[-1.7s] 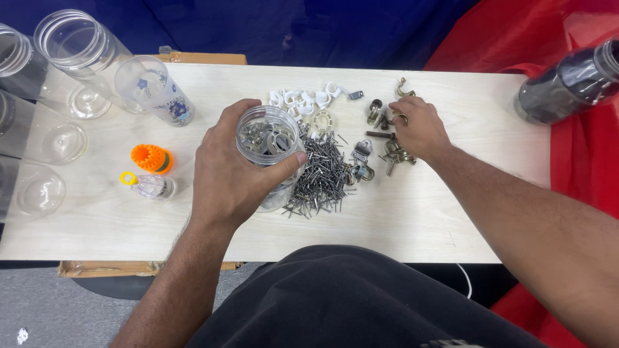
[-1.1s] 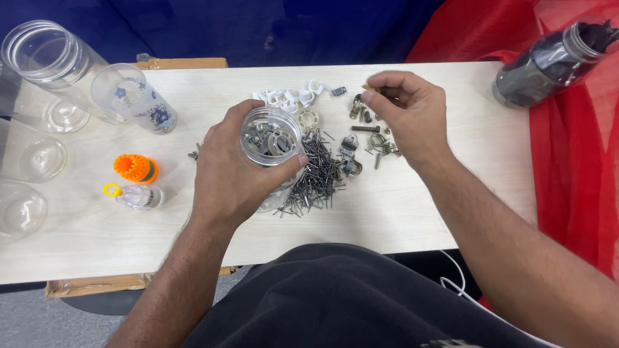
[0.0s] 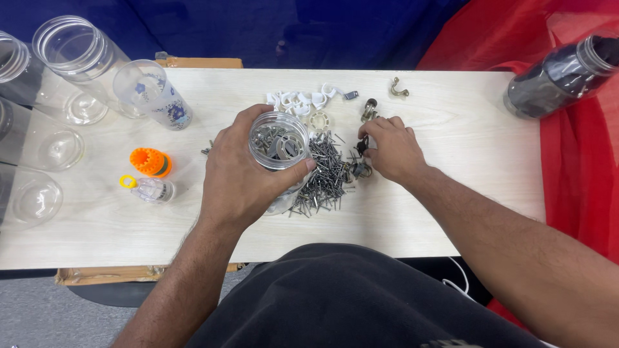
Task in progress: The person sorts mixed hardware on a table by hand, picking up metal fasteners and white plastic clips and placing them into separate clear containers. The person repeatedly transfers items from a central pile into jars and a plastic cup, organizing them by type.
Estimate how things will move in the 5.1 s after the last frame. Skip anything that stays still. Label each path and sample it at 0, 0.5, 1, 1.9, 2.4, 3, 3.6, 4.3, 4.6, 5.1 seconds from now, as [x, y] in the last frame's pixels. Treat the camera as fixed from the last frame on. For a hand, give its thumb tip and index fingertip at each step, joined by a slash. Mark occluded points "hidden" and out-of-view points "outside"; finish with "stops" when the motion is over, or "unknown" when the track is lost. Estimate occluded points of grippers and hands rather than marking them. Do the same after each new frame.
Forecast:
clear plastic jar of metal fittings: [280, 158] [296, 159] [294, 158] [252, 169] [254, 169] [261, 166] [265, 165] [288, 163] [286, 164] [275, 163]
silver metal bracket: [363, 146] [327, 118] hidden hidden hidden hidden hidden hidden hidden hidden
brass pipe clamp: [369, 108] [369, 108] [369, 108] [361, 114] [356, 117] [359, 129] [371, 144] stops
left hand: [313, 167]/[267, 111] [324, 171]/[284, 115] [323, 170]/[282, 113] [285, 177]/[234, 126] [286, 177]/[239, 128] [293, 173]/[246, 121] [297, 174]/[250, 122] [314, 179]/[279, 116] [313, 176]/[285, 118] [308, 172]/[263, 118]
right hand: [365, 158]/[363, 140] [341, 129]/[339, 121] [365, 134]/[363, 121] [348, 110]/[349, 106] [363, 119]/[357, 109] [362, 141]/[366, 130] [365, 129]/[369, 133] [269, 162]/[275, 135] [257, 195]/[256, 143] [365, 176]/[359, 157]

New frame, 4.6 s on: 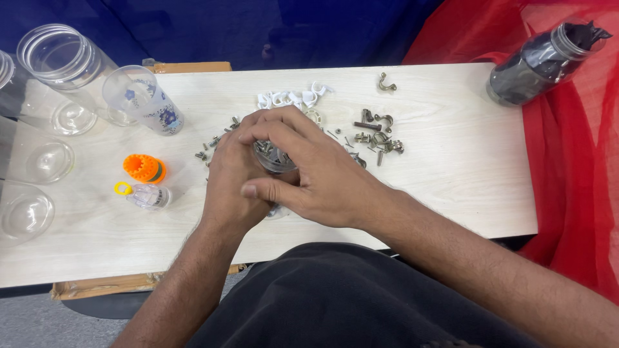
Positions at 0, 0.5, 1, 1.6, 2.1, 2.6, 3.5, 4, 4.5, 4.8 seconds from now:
clear plastic jar of metal fittings: [277, 162] [266, 163] [265, 164] [284, 166] [274, 163] [251, 138] [168, 141] [126, 160] [139, 164] [140, 165]
round silver metal clamp: [359, 161] [352, 162] [362, 146] [303, 138] hidden hidden hidden hidden hidden hidden
brass U-shaped pipe clamp: [386, 84] [386, 84] [386, 84] [386, 84] [386, 84] [386, 84] [386, 84] [386, 84] [386, 84] [358, 95]
brass pipe clamp: [384, 122] [384, 122] [384, 122] [384, 122] [384, 122] [384, 122] [375, 121] [343, 147] stops
brass pipe clamp: hidden hidden hidden hidden [362, 135] [373, 157] [337, 179] stops
long dark bolt: [368, 126] [368, 126] [368, 126] [368, 126] [368, 126] [368, 126] [355, 129] [318, 139] stops
left hand: [305, 173]/[274, 118] [299, 170]/[252, 118] [295, 172]/[250, 123] [314, 176]/[271, 123] [307, 174]/[263, 119] [269, 133]/[214, 93] [187, 132]/[117, 107] [147, 149]/[66, 127] [162, 154]/[84, 129] [163, 153]/[86, 135]
right hand: [248, 193]/[245, 142] [357, 173]/[351, 154] [356, 151]/[358, 145] [307, 151]/[298, 133] [356, 145]/[357, 135] [370, 167]/[369, 159] [371, 141]/[375, 126] [358, 138]/[356, 117] [359, 122]/[363, 89] [361, 109]/[359, 85]

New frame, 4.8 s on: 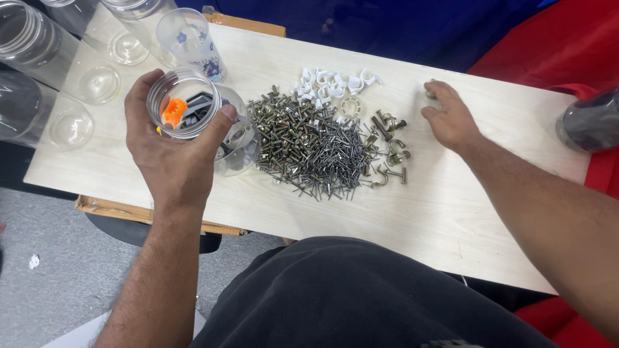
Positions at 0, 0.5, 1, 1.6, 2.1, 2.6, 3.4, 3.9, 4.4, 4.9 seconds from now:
clear plastic jar of metal fittings: [205, 119] [228, 110] [275, 103] [365, 141] [339, 156] [329, 154] [332, 181] [286, 194] [293, 212] [307, 197]
brass U-shaped pipe clamp: [430, 94] [389, 116] stops
brass pipe clamp: [397, 146] [397, 146] [413, 145] hidden hidden hidden hidden [385, 155] stops
brass pipe clamp: [380, 178] [380, 178] hidden hidden hidden hidden hidden [368, 186] [370, 175] [344, 181]
left hand: [229, 112]/[163, 78] [252, 108]/[191, 64] [302, 107]/[250, 50] [395, 175]/[365, 88] [365, 180]/[337, 112] [357, 176]/[327, 111] [363, 201]/[327, 146] [318, 203]/[275, 157] [322, 226]/[282, 177] [335, 218]/[298, 167]
right hand: [423, 109]/[426, 83] [430, 139]/[432, 113] [395, 164]/[432, 128] [335, 193]/[381, 109] [378, 163]/[390, 126] [409, 159]/[406, 147] [360, 170]/[357, 146] [372, 199]/[368, 189] [370, 184]/[370, 178] [343, 202]/[341, 180]

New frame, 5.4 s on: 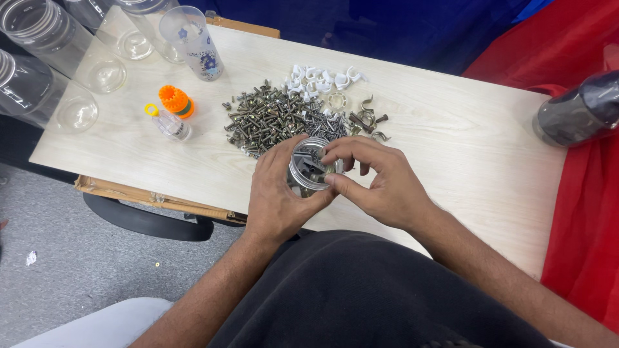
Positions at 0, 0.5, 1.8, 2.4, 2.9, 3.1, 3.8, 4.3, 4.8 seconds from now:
clear plastic jar of metal fittings: [312, 171] [316, 172] [323, 173] stops
brass pipe clamp: [381, 136] [381, 136] [381, 136] [381, 136] [381, 136] [384, 141] [384, 147] [383, 140] [335, 156]
left hand: [339, 185]/[304, 138] [341, 193]/[307, 140] [344, 194]/[316, 144] [345, 193]/[315, 141] [345, 194]/[316, 144] [347, 196]/[317, 144] [347, 194]/[317, 142] [346, 194]/[318, 141] [346, 188]/[319, 140]
right hand: [332, 181]/[327, 166] [379, 164]/[377, 157] [368, 143]/[362, 134] [348, 165]/[339, 152] [383, 151]/[387, 137] [374, 153]/[382, 136] [377, 149]/[376, 144] [370, 141]/[366, 133] [329, 163]/[326, 147]

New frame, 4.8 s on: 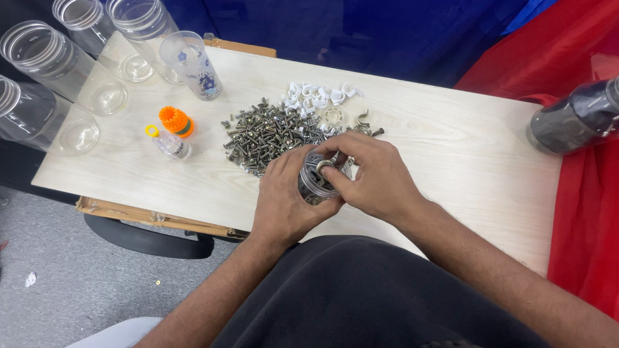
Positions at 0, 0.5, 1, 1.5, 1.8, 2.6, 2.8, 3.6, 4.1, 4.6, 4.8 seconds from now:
clear plastic jar of metal fittings: [321, 179] [322, 178] [316, 178] [316, 178] [320, 178] [323, 178] [325, 178] [435, 157] [616, 156] [606, 160] [600, 163]
brass U-shaped pipe clamp: [363, 118] [363, 118] [367, 129] [375, 130] [359, 144] [336, 167] hidden hidden hidden hidden hidden
left hand: [342, 195]/[315, 148] [344, 201]/[314, 149] [342, 201]/[311, 150] [343, 202]/[312, 151] [344, 201]/[315, 151] [346, 200]/[316, 150] [347, 196]/[316, 149] [430, 192]/[400, 120] [427, 185]/[404, 135] [384, 182]/[358, 139] [358, 173]/[334, 137]
right hand: [324, 171]/[321, 156] [365, 140]/[365, 123] [365, 140]/[365, 131] [380, 131]/[379, 126] [375, 144]/[368, 139] [339, 168]/[334, 159] [328, 184]/[325, 172] [389, 205]/[428, 129] [568, 166]/outside [577, 170]/outside [542, 186]/outside

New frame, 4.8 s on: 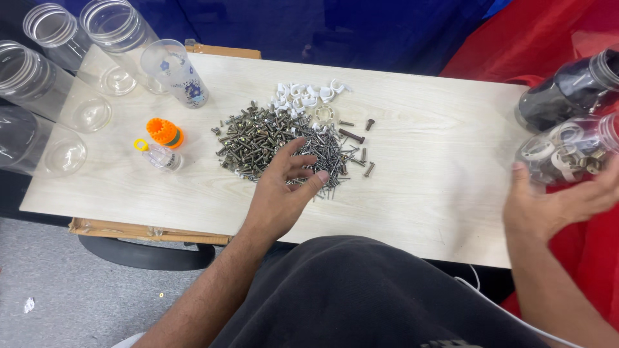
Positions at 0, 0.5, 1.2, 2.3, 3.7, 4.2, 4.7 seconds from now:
clear plastic jar of metal fittings: [569, 152] [561, 127] stops
frosted cup with blue flowers: [175, 73] [175, 73] [186, 74] [206, 138] [243, 114] [279, 113] [329, 132]
white plastic clip: hidden hidden hidden hidden [401, 127] [387, 124] [342, 113]
left hand: [325, 176]/[303, 142] [218, 151]/[191, 135] [208, 84]/[141, 68] [217, 139]/[168, 120] [255, 118]/[216, 89] [288, 125]/[252, 84] [338, 155]/[313, 103]
right hand: [519, 177]/[611, 173] [382, 171]/[418, 129] [404, 182]/[417, 160] [319, 114]/[307, 96] [386, 136]/[388, 131] [397, 128]/[396, 120] [355, 115]/[352, 104]

